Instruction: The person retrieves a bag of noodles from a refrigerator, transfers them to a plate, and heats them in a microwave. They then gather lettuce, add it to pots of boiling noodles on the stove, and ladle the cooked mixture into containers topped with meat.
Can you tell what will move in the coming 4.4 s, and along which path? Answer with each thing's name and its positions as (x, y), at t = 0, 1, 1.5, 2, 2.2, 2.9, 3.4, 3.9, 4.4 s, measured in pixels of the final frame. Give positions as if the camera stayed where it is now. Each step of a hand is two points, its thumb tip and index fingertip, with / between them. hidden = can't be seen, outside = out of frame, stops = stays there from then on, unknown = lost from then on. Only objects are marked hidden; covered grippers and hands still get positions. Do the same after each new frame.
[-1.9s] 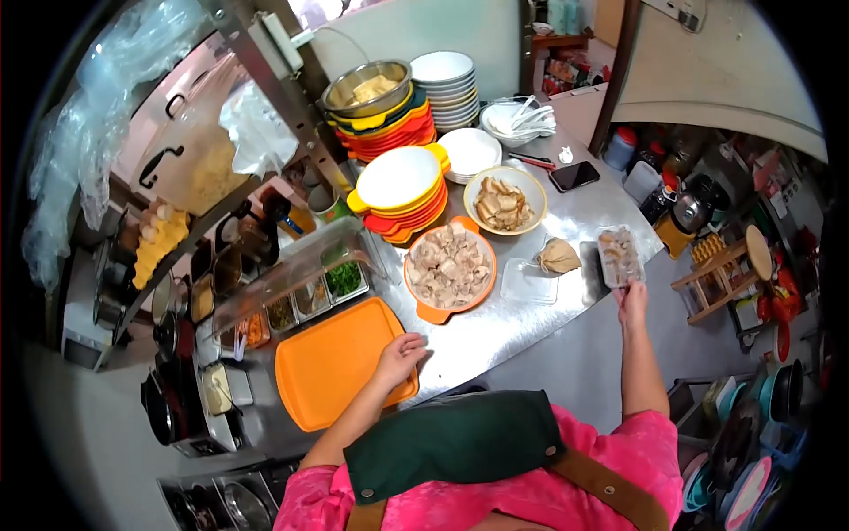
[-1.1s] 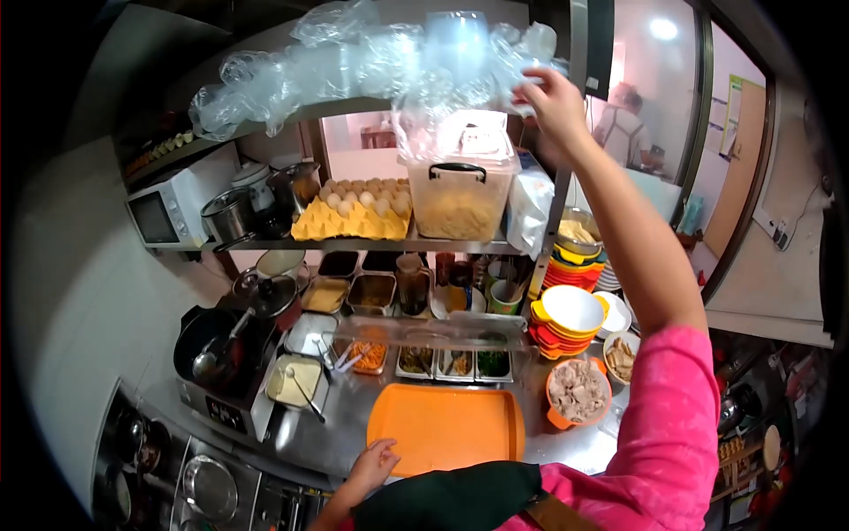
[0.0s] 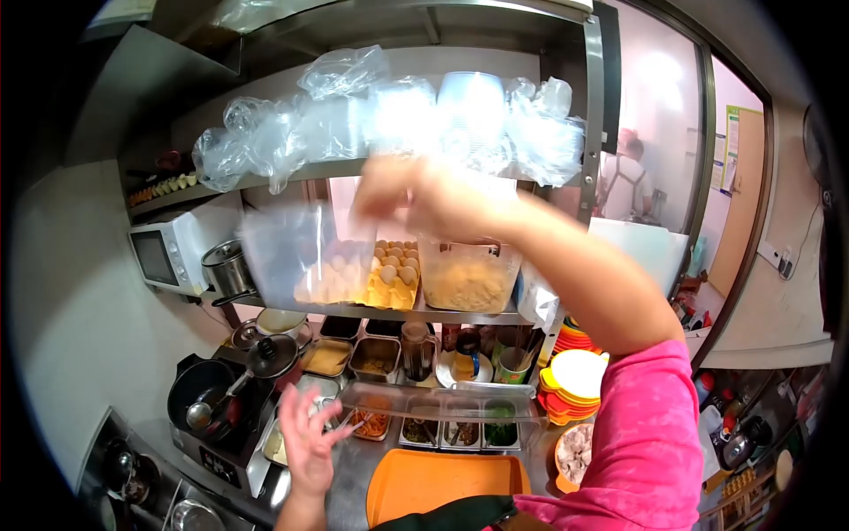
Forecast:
clear round plastic bowl: (308, 255) (521, 463) (521, 463) (508, 479) (503, 484) (489, 498) stops
clear round plastic bowl: hidden hidden hidden hidden (481, 428) (415, 490) stops
left hand: (320, 456)/(302, 398) (408, 464)/(426, 467) (366, 513)/(367, 512) (377, 501)/(376, 491) (444, 473)/(432, 438) (405, 513)/(397, 511) outside unknown
right hand: (388, 213)/(369, 210) (483, 97)/(479, 97) (480, 76)/(483, 76) (548, 169)/(542, 153) (537, 439)/(541, 435) (519, 517)/(517, 512) outside outside outside

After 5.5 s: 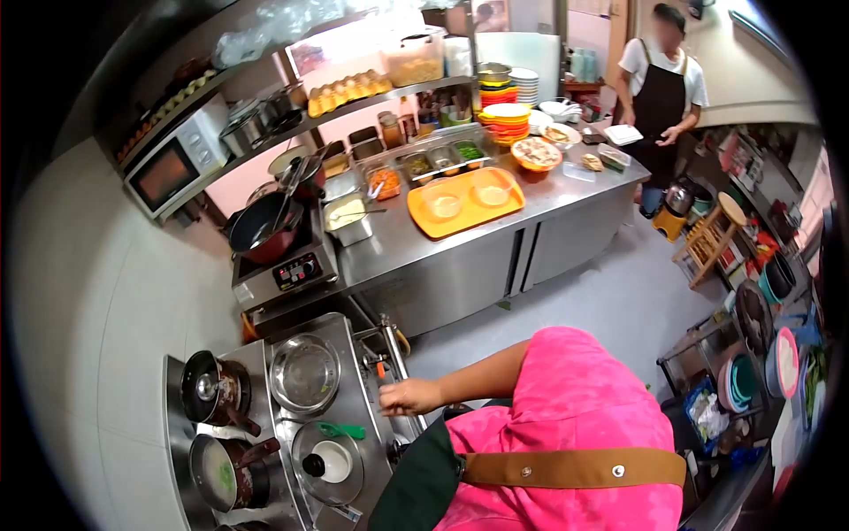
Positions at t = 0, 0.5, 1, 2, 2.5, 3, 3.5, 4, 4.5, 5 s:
pair of wooden chopsticks: hidden hidden hidden (556, 153) (530, 137) (512, 153) (503, 162) (498, 143) (497, 116) (518, 136)
worn maroon saucepan with long handle: hidden hidden hidden (450, 199) (456, 192) (456, 195) (452, 196) (442, 186) (435, 185) (431, 188)
noodles with lettuce: hidden hidden hidden (491, 182) (493, 166) (500, 161) (496, 167) (488, 159) (489, 137) (498, 158)

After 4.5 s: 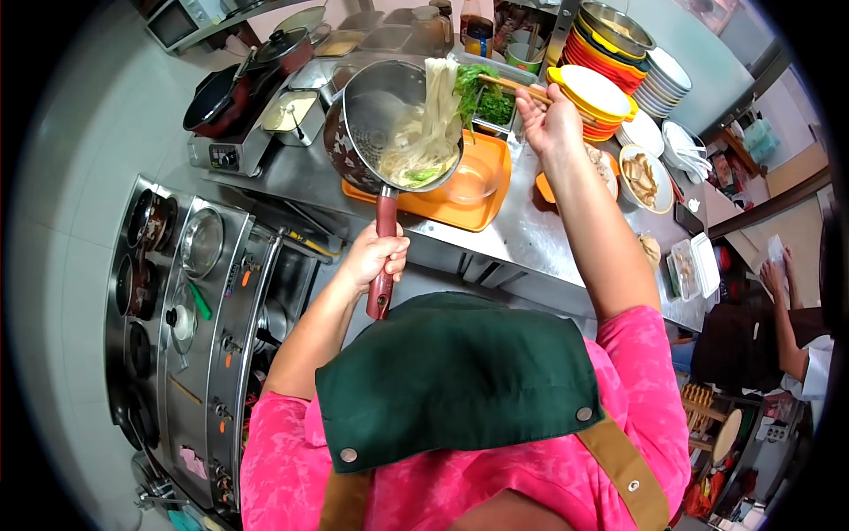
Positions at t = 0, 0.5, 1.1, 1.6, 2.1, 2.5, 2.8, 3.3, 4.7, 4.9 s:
pair of wooden chopsticks: (515, 88) (545, 140) (495, 135) (431, 124) (473, 100) (443, 113) (473, 100) (483, 121) (507, 153) (535, 139)
worn maroon saucepan with long handle: (395, 129) (398, 126) (400, 120) (404, 122) (404, 124) (411, 122) (410, 121) (404, 119) (411, 139) (396, 136)
noodles with lettuce: (438, 119) (463, 155) (467, 178) stops
right hand: (554, 87)/(534, 90) (563, 129)/(546, 135) (489, 122)/(492, 136) (417, 124)/(419, 133) (459, 93)/(466, 103) (438, 106)/(441, 108) (462, 93)/(466, 102) (477, 105)/(479, 121) (515, 139)/(507, 148) (557, 131)/(543, 135)

